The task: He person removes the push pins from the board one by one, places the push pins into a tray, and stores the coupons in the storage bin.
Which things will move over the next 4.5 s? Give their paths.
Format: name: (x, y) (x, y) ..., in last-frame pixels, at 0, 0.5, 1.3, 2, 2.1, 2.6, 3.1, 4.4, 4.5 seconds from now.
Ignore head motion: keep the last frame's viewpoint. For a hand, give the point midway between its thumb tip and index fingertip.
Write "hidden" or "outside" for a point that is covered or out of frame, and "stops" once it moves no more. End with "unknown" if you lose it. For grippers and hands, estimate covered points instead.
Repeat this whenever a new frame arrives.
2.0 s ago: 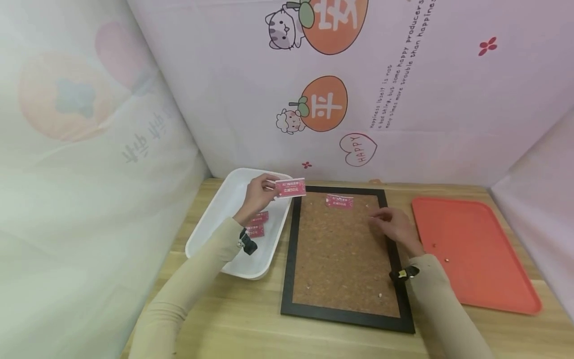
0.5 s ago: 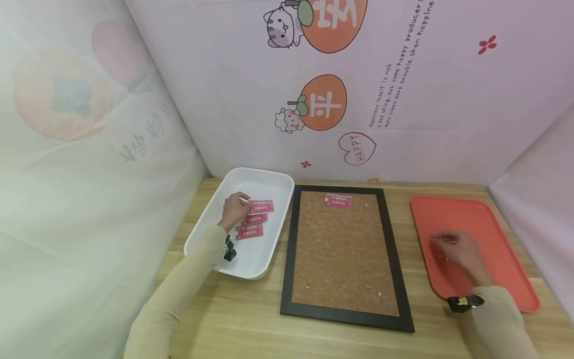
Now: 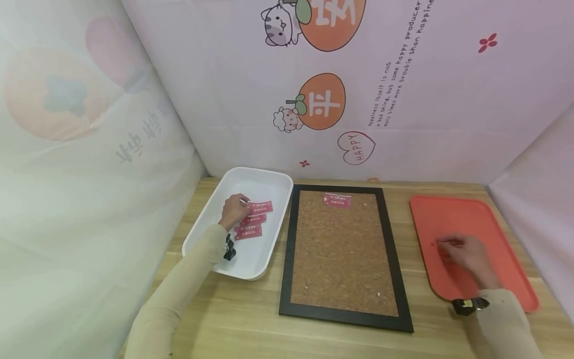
left hand: (255, 206) (256, 204) (288, 186) (322, 192) (324, 193) (330, 195) stops
right hand: (445, 242) (446, 242) (423, 214) (381, 203) (377, 203) (362, 201) (351, 197) (345, 197) (344, 198)

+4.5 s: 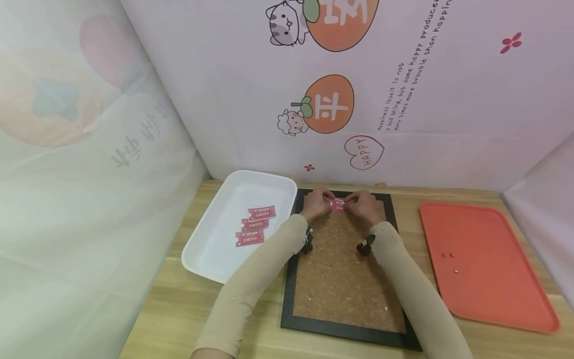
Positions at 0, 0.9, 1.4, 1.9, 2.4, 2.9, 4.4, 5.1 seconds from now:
pink coupon: (338, 204) (338, 206) (338, 205) (338, 205) (338, 206) (345, 209) (309, 193) (272, 193)
small push pin: (343, 200) (343, 201) (343, 200) (343, 200) (344, 202) (357, 203) (402, 224) (435, 240)
left hand: (338, 204) (337, 203) (336, 201) (336, 202) (338, 202) (337, 206) (302, 190) (266, 193)
right hand: (350, 203) (350, 202) (350, 203) (351, 204) (351, 204) (363, 205) (407, 224) (440, 239)

